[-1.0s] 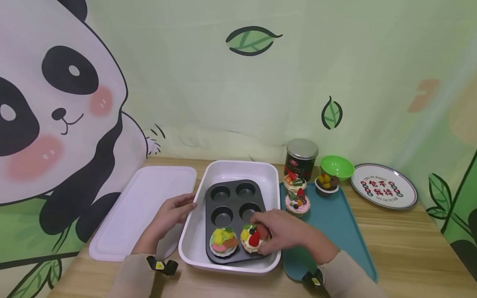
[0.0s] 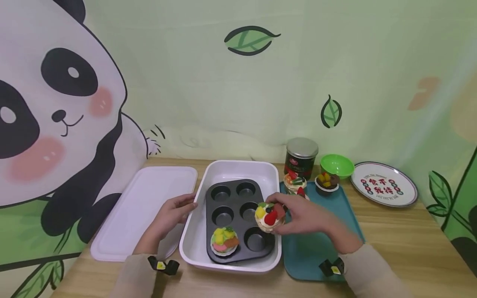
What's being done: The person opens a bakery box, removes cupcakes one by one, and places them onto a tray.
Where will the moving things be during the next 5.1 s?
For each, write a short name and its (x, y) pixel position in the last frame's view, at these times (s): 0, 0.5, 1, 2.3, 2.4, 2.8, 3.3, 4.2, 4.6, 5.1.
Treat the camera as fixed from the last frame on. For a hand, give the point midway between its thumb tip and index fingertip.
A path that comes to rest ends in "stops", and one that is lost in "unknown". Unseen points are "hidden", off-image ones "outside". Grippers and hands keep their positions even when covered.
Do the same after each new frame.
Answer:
cream cupcake with red strawberry topping: (269, 217) (328, 196) (332, 202) stops
right hand: (264, 212) (317, 193) (322, 197) (320, 199) (320, 199) (320, 198) (320, 198) (322, 196) (318, 192) (251, 213)

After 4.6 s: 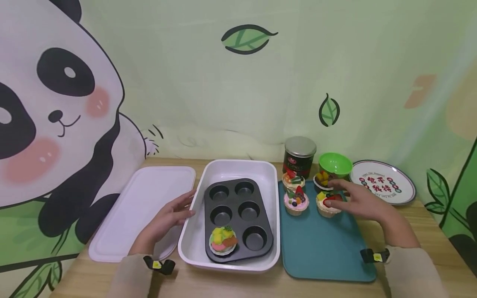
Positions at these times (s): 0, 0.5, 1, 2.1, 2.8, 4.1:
cupcake with yellow, green and pink topping: (223, 240) (223, 240) (223, 240) (224, 241) (224, 241) (253, 210)
right hand: (316, 190) (250, 212) (220, 233) (219, 236) (220, 235) (247, 208)

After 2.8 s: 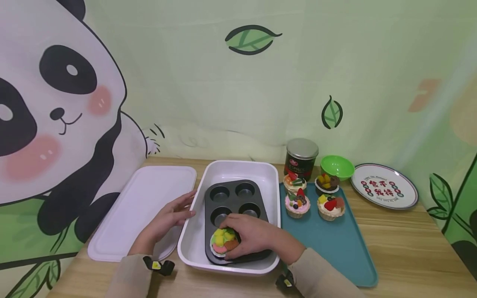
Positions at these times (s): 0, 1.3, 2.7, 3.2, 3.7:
cupcake with yellow, green and pink topping: (224, 242) (254, 211) (304, 222) (304, 231) (302, 232)
right hand: (220, 236) (248, 210) (292, 217) (294, 226) (292, 226)

